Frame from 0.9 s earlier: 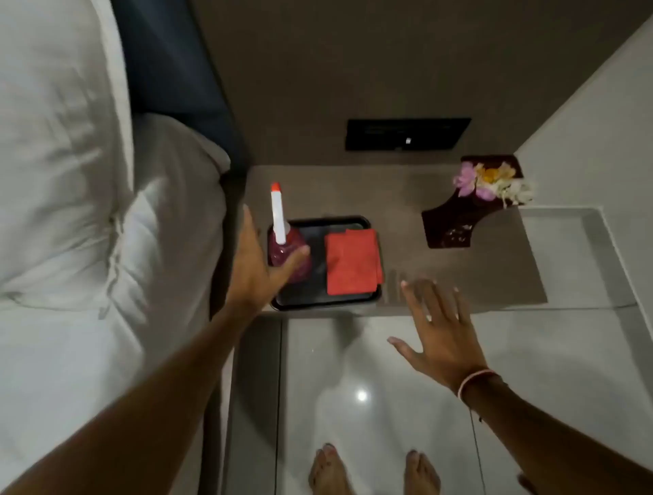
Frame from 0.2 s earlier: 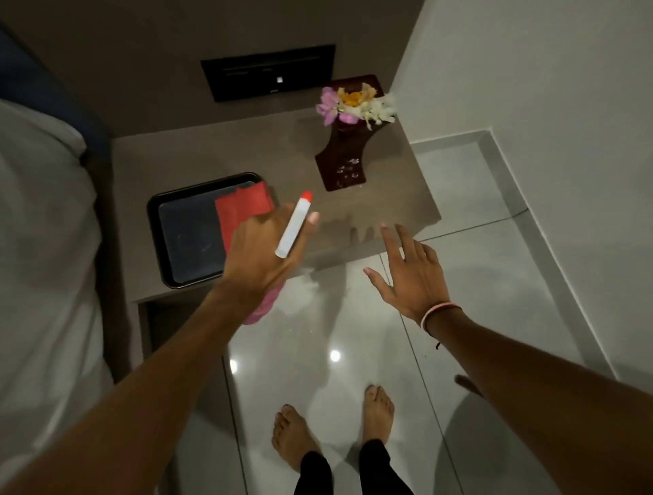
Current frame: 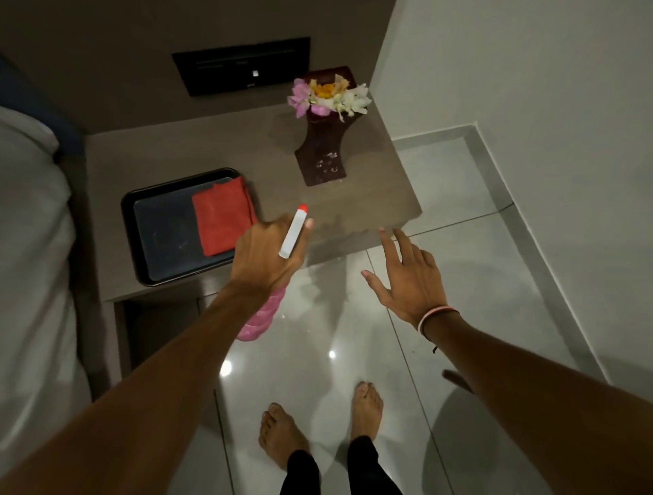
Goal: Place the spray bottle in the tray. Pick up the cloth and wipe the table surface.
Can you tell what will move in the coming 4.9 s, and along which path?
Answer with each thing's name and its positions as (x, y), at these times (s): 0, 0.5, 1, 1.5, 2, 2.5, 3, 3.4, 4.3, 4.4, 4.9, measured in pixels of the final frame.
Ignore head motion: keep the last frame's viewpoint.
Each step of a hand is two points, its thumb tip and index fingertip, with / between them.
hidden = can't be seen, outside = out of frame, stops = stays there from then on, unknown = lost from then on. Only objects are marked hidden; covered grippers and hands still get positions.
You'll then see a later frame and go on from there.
pink spray bottle: (269, 286) (236, 286) (112, 201) (123, 209) stops
folded red cloth: (223, 215) (223, 215) (223, 215) (223, 215) (222, 219) (225, 226) (315, 228) (375, 230) (320, 133) (322, 144) (334, 125)
dark red vase with flowers: (324, 135) (324, 135) (324, 135) (324, 135) (324, 135) (324, 135) (324, 135) (324, 135) (325, 91) (321, 98) (320, 100)
left hand: (308, 217)/(297, 229) (264, 212)/(257, 231) (78, 135)/(95, 159) (121, 203)/(47, 170) (145, 286)/(92, 251) (160, 301)/(119, 268) (252, 218)/(221, 200) (369, 126)/(357, 69) (324, 67)/(339, 45) stops
right hand: (367, 271)/(387, 233) (355, 278)/(373, 246) (242, 237)/(257, 203) (212, 216)/(237, 177) (210, 223)/(227, 197) (214, 227)/(227, 202) (320, 234)/(315, 226) (369, 236)/(368, 224) (300, 159)/(314, 119) (305, 170)/(315, 135) (326, 159)/(340, 111)

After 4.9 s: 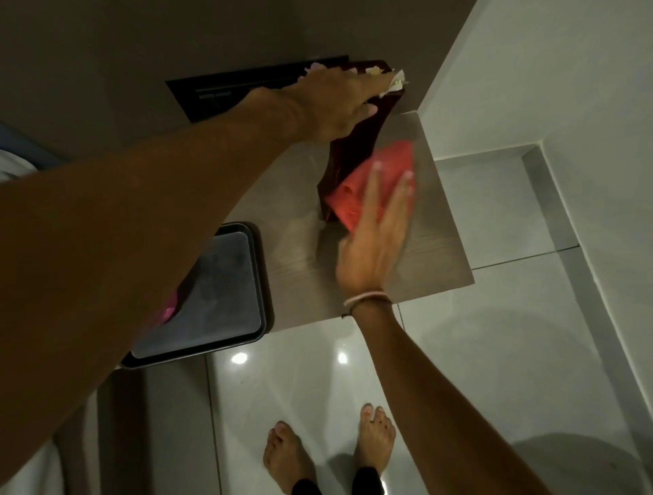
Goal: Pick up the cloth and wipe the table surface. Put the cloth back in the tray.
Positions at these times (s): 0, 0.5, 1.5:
folded red cloth: (371, 186) (362, 256) (384, 309)
dark red vase with flowers: (354, 143) (353, 150) (368, 177)
left hand: (367, 105)/(386, 71) (367, 110)/(384, 74) (382, 182)/(407, 133)
right hand: (357, 225)/(380, 168) (357, 280)/(360, 241) (386, 321)/(392, 300)

